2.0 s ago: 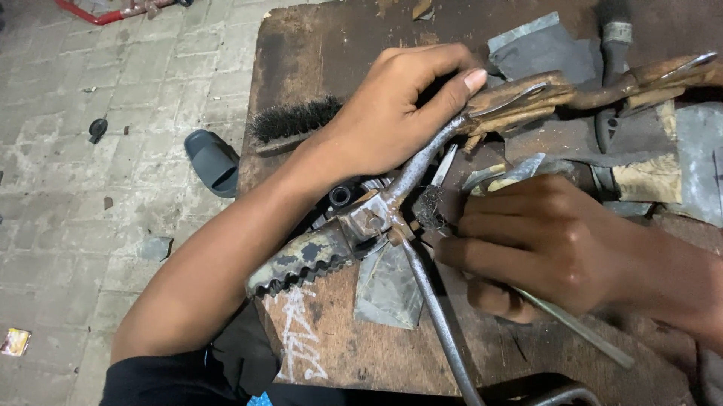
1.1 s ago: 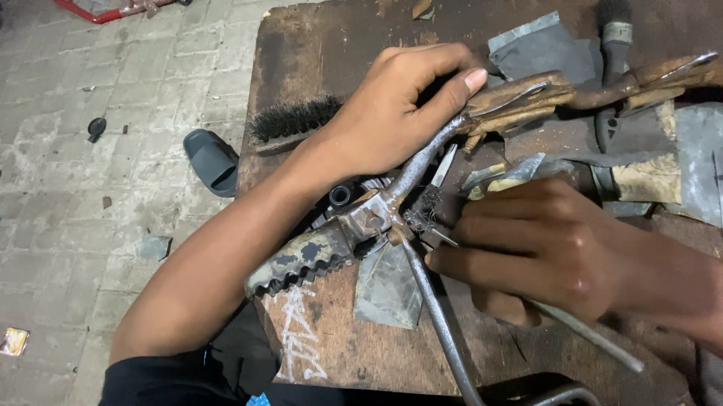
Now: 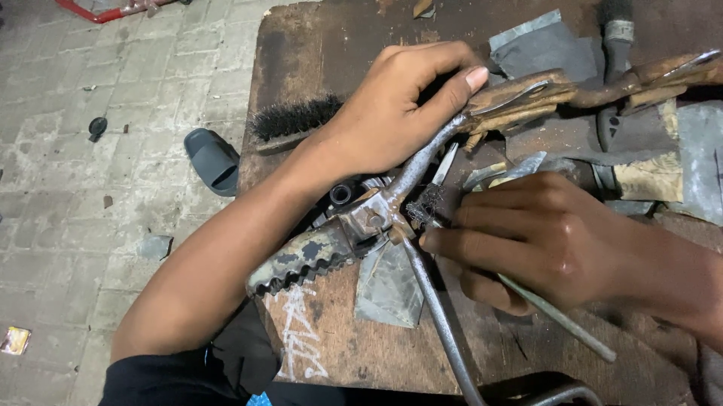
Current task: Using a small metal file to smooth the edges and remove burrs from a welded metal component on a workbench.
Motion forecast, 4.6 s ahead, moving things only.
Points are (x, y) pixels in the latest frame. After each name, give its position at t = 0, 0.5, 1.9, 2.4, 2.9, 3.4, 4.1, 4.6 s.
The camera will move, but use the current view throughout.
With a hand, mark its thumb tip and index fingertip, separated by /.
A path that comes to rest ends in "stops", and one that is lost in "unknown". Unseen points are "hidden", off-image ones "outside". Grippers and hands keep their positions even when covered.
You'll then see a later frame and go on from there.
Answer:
small metal-handled wire brush: (509, 283) (505, 277) (508, 273) (512, 274) (527, 273) (527, 277) (550, 295) (538, 295)
right hand: (449, 255)/(437, 236) (437, 254)/(428, 232) (445, 248)/(416, 217) (451, 242)/(418, 223) (563, 337)/(416, 225) (449, 245)/(419, 226) (475, 253)/(455, 268) (458, 264)/(450, 262)

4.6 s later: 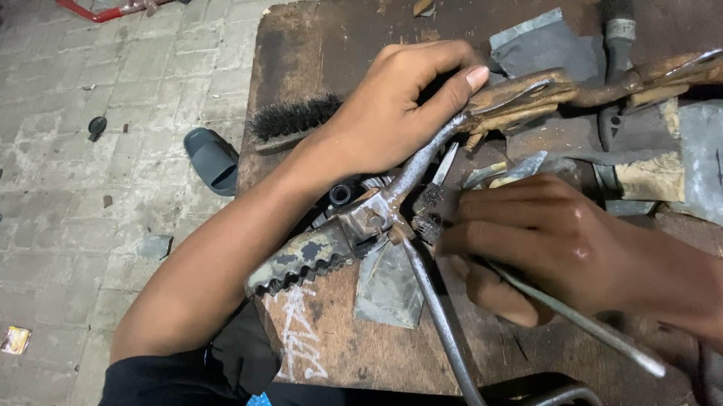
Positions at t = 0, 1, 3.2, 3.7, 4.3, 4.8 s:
small metal-handled wire brush: (539, 295) (548, 282) (542, 295) (543, 288) (548, 301) (553, 309)
right hand: (459, 264)/(450, 262) (461, 244)/(450, 258) (461, 259)/(463, 275) (462, 274)/(444, 259) (454, 278)/(445, 273) (457, 283)/(451, 273)

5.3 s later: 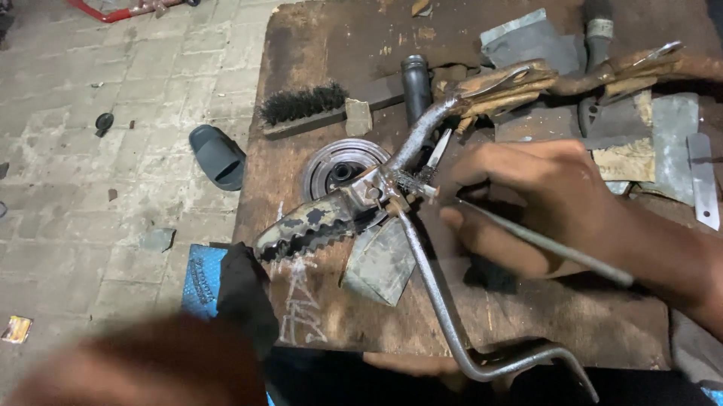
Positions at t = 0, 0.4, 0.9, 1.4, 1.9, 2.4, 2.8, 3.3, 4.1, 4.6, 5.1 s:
small metal-handled wire brush: (512, 228) (511, 204) (447, 272) (459, 283) (524, 177) (496, 216) (509, 222) (515, 221) (522, 219) (545, 159) (539, 214)
welded metal motorcycle footrest bar: (450, 104) (450, 104) (435, 102) (448, 101) stops
right hand: (452, 213)/(450, 206) (446, 181)/(437, 185) (394, 235)/(394, 235) (407, 266)/(407, 261) (456, 177)/(454, 173) (441, 194)/(440, 194) (448, 188)/(454, 196) (445, 198)/(442, 205) (457, 198)/(452, 207) (512, 132)/(525, 119) (467, 163)/(484, 186)

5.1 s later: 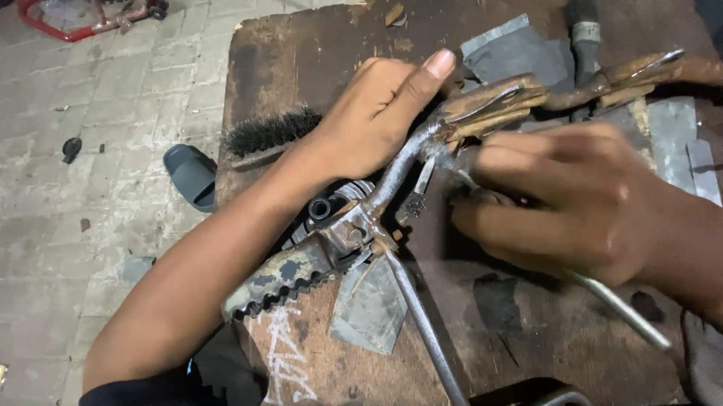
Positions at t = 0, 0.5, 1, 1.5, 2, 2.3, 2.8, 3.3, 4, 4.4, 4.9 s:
small metal-handled wire brush: (548, 250) (557, 233) (565, 224) (530, 224) (510, 107) (529, 89) (577, 73) (537, 90) (538, 112) (578, 105) (479, 128)
left hand: (444, 62)/(391, 112) (447, 64)/(398, 120) (445, 65)/(399, 121) (451, 64)/(401, 117) (449, 70)/(405, 122) (449, 66)/(406, 126) (451, 67)/(401, 121) (453, 70)/(447, 131) (433, 59)/(396, 122) (436, 59)/(410, 130) (440, 54)/(400, 123)
right hand: (462, 194)/(483, 219) (468, 183)/(490, 197) (473, 163)/(518, 180) (461, 193)/(487, 203) (508, 136)/(485, 112) (513, 153)/(548, 83) (529, 125)/(541, 140) (499, 115)/(530, 57) (480, 141)/(479, 131) (533, 122)/(524, 107) (461, 144)/(453, 130)

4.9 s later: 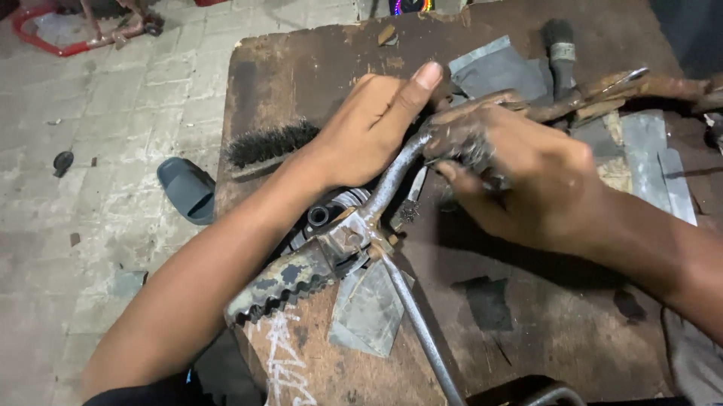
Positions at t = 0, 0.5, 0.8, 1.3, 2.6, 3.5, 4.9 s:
small metal-handled wire brush: (465, 142) (522, 141) (525, 185) (513, 226) (533, 231) (543, 228) (512, 246)
left hand: (428, 77)/(392, 138) (431, 78)/(384, 132) (433, 81)/(380, 127) (436, 79)/(383, 123) (435, 81)/(385, 131) (435, 85)/(397, 140) (435, 83)/(390, 132)
right hand: (449, 157)/(441, 144) (539, 145)/(536, 94) (500, 229)/(504, 160) (490, 218)/(476, 203) (493, 227)/(484, 212) (504, 230)/(487, 208) (474, 193)/(488, 219)

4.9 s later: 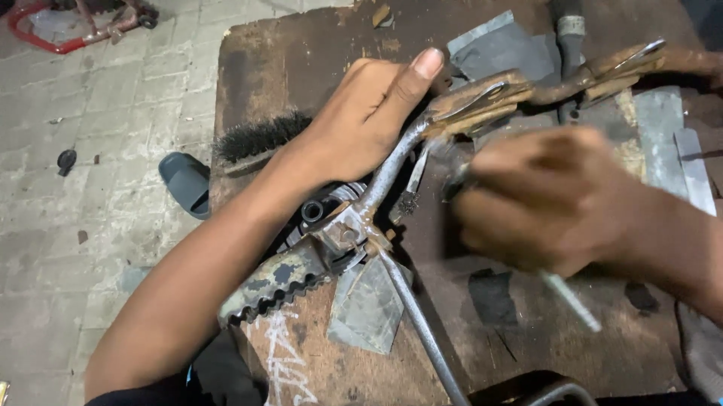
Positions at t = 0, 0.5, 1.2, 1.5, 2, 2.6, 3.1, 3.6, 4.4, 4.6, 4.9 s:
small metal-handled wire brush: (517, 237) (562, 203) (558, 191) (526, 218) (512, 216) (505, 286) (513, 278) (500, 276) (507, 269) (505, 283) (507, 286)
right hand: (477, 181)/(493, 209) (507, 141)/(528, 172) (487, 158)/(517, 180) (466, 181)/(497, 197) (459, 174)/(477, 191) (449, 254)/(457, 275) (450, 252)/(457, 268) (437, 236)/(448, 264) (435, 246)/(442, 264) (438, 259)/(446, 277) (449, 275)/(450, 283)

